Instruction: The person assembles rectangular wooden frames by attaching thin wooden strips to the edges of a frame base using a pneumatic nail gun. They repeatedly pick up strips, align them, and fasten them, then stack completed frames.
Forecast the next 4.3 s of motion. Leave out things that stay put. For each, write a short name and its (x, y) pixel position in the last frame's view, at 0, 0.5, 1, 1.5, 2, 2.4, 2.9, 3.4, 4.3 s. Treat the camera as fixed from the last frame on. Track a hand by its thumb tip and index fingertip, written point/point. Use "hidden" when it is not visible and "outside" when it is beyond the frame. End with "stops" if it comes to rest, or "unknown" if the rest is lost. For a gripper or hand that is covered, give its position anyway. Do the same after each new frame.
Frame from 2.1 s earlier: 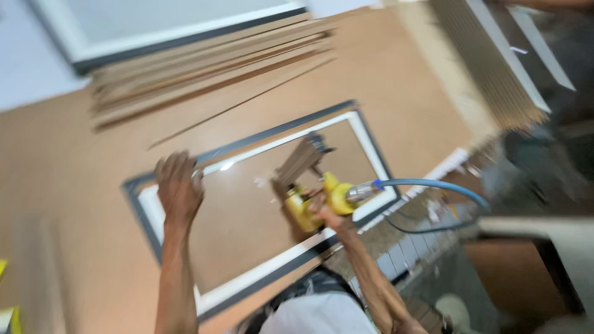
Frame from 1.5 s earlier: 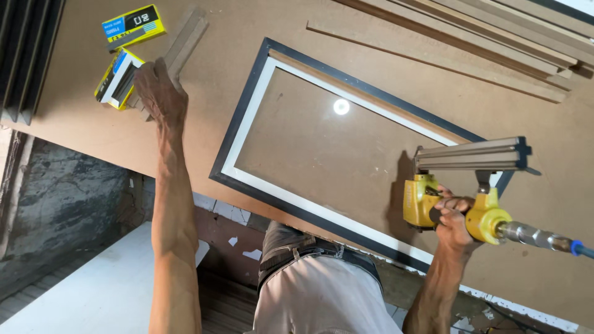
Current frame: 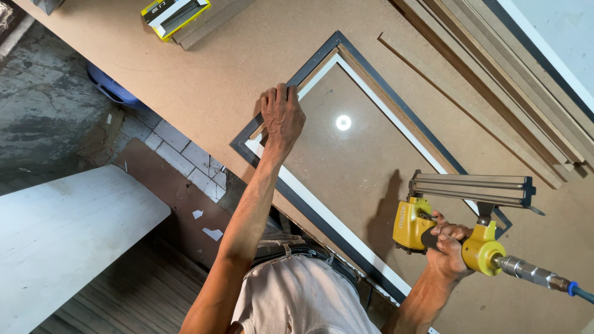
yellow pneumatic nail gun: (455, 223) (439, 183) (381, 99) (368, 94) (354, 115) (329, 129) (339, 138) (512, 307) (488, 330)
black and white glazed frame: (367, 176) (356, 165) (344, 165) (346, 163) (342, 164) (336, 164) (341, 165) (385, 183) (550, 226)
short wooden strip: (297, 95) (296, 94) (299, 97) (300, 100) (296, 101) (289, 104) (292, 105) (299, 91) hidden
left hand: (290, 99)/(294, 89) (289, 102)/(293, 95) (292, 113)/(291, 96) (297, 110)/(296, 103) (291, 113)/(291, 100) (272, 132)/(270, 121) (270, 132)/(269, 122) (285, 110)/(279, 93) outside
right hand: (447, 237)/(458, 236) (431, 205)/(443, 200) (382, 123)/(387, 111) (376, 118)/(378, 105) (360, 138)/(359, 129) (336, 153)/(336, 145) (345, 162)/(347, 155) (500, 304)/(517, 305) outside

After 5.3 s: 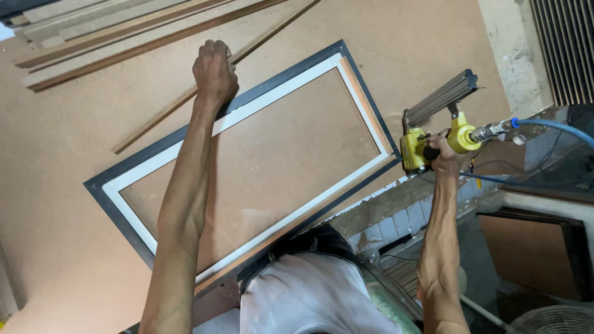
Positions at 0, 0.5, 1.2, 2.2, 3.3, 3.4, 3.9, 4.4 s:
yellow pneumatic nail gun: (440, 133) (436, 134) (438, 134) (351, 94) (290, 124) (291, 125) (282, 133) (205, 172)
black and white glazed frame: (251, 172) (251, 172) (245, 174) (240, 185) (242, 185) (243, 185) (249, 178) (252, 177)
long wooden strip: (218, 72) (224, 123) (218, 122) (216, 135) (212, 131) (213, 130) (220, 123) (214, 124)
left hand: (229, 65)/(229, 56) (232, 121)/(235, 111) (225, 119)/(227, 108) (272, 98)/(271, 93) (227, 119)/(229, 118) (228, 117)/(230, 116) (225, 118)/(226, 111) (154, 162)/(161, 156)
right hand: (438, 138)/(446, 134) (436, 140)/(442, 137) (436, 143)/(441, 141) (355, 110)/(359, 104) (297, 140)/(297, 130) (297, 141)/(298, 135) (288, 153)/(289, 142) (212, 192)/(214, 185)

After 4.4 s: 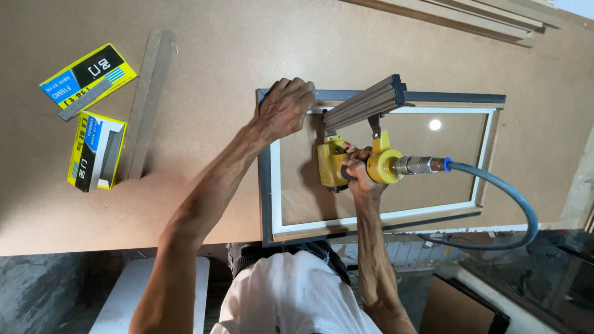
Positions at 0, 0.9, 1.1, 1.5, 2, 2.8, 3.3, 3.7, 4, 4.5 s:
yellow pneumatic nail gun: (359, 142) (379, 152) (386, 150) (366, 128) (349, 130) (354, 129) (361, 124) (353, 117) (333, 107) (316, 106)
black and white glazed frame: (379, 165) (380, 162) (376, 163) (376, 163) (376, 163) (360, 162) (351, 165) (349, 164) (345, 162) (344, 159)
short wooden strip: (152, 106) (152, 106) (152, 106) (139, 89) (176, 142) (247, 140) (253, 144) (256, 143) (258, 143) (261, 139)
left hand: (301, 103)/(309, 102) (299, 95)/(307, 89) (215, 101)/(216, 97) (147, 88)/(128, 73) (173, 137)/(167, 123) (252, 143)/(244, 132) (258, 146)/(246, 138) (260, 149)/(248, 137) (261, 145)/(250, 136) (271, 147)/(258, 137)
right hand: (352, 161)/(363, 157) (377, 164)/(394, 152) (383, 160)/(395, 151) (363, 139)/(371, 129) (345, 137)/(352, 138) (360, 139)/(363, 134) (367, 133)/(370, 128) (364, 128)/(363, 124) (350, 118)/(351, 112) (339, 113)/(339, 112)

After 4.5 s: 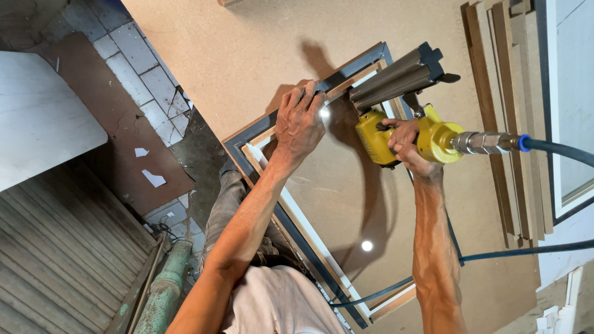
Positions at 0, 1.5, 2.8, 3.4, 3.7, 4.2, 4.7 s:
yellow pneumatic nail gun: (401, 119) (341, 159) outside stops
black and white glazed frame: (348, 186) (345, 186) (383, 206) hidden hidden hidden hidden
short wooden strip: (399, 302) (399, 302) outside hidden hidden hidden hidden
long wooden strip: (418, 162) (418, 162) (466, 177) hidden hidden hidden hidden
short wooden strip: (317, 100) (311, 102) (321, 88) hidden hidden hidden hidden
left hand: (316, 114)/(321, 95) (277, 127)/(280, 117) (315, 137)/(323, 92) unknown
right hand: (401, 146)/(406, 143) (348, 180)/(353, 179) (342, 285)/(339, 272) unknown

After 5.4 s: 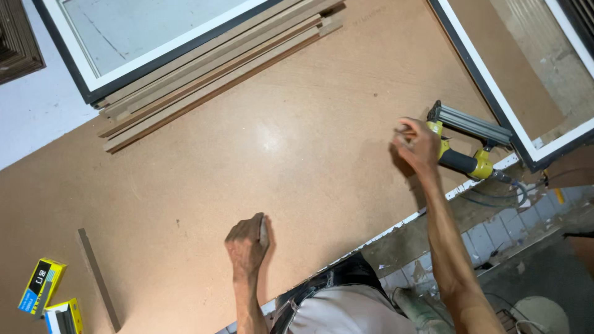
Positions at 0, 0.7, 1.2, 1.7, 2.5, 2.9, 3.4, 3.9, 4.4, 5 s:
left hand: (262, 219)/(259, 216) (377, 256)/(380, 251) (519, 262)/(527, 259) outside outside outside outside outside outside outside
right hand: (398, 136)/(400, 121) (375, 162)/(381, 144) outside outside outside outside outside outside outside outside

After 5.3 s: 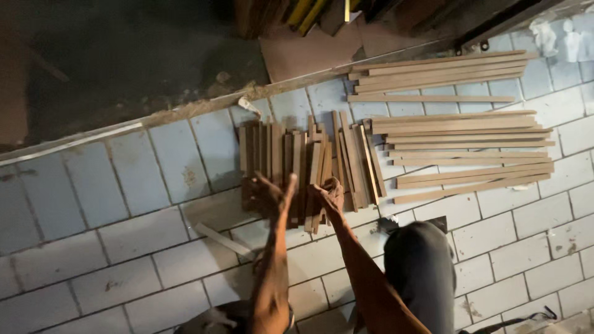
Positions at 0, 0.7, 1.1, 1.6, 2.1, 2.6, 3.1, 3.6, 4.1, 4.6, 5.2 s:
bundle of short wooden strips: (302, 176) (290, 182) (296, 183) (301, 181) (315, 150) (398, 190) outside hidden hidden hidden outside
left hand: (298, 188)/(256, 177) (277, 186)/(288, 168) (278, 173)/(299, 160) (302, 179)/(307, 173) (315, 180)/(309, 162) (419, 256)/(367, 151) unknown
right hand: (310, 179)/(323, 176) (304, 187)/(303, 177) (308, 186)/(304, 180) (314, 192)/(305, 188) (337, 182)/(327, 180) (401, 237)/(390, 236) outside unknown

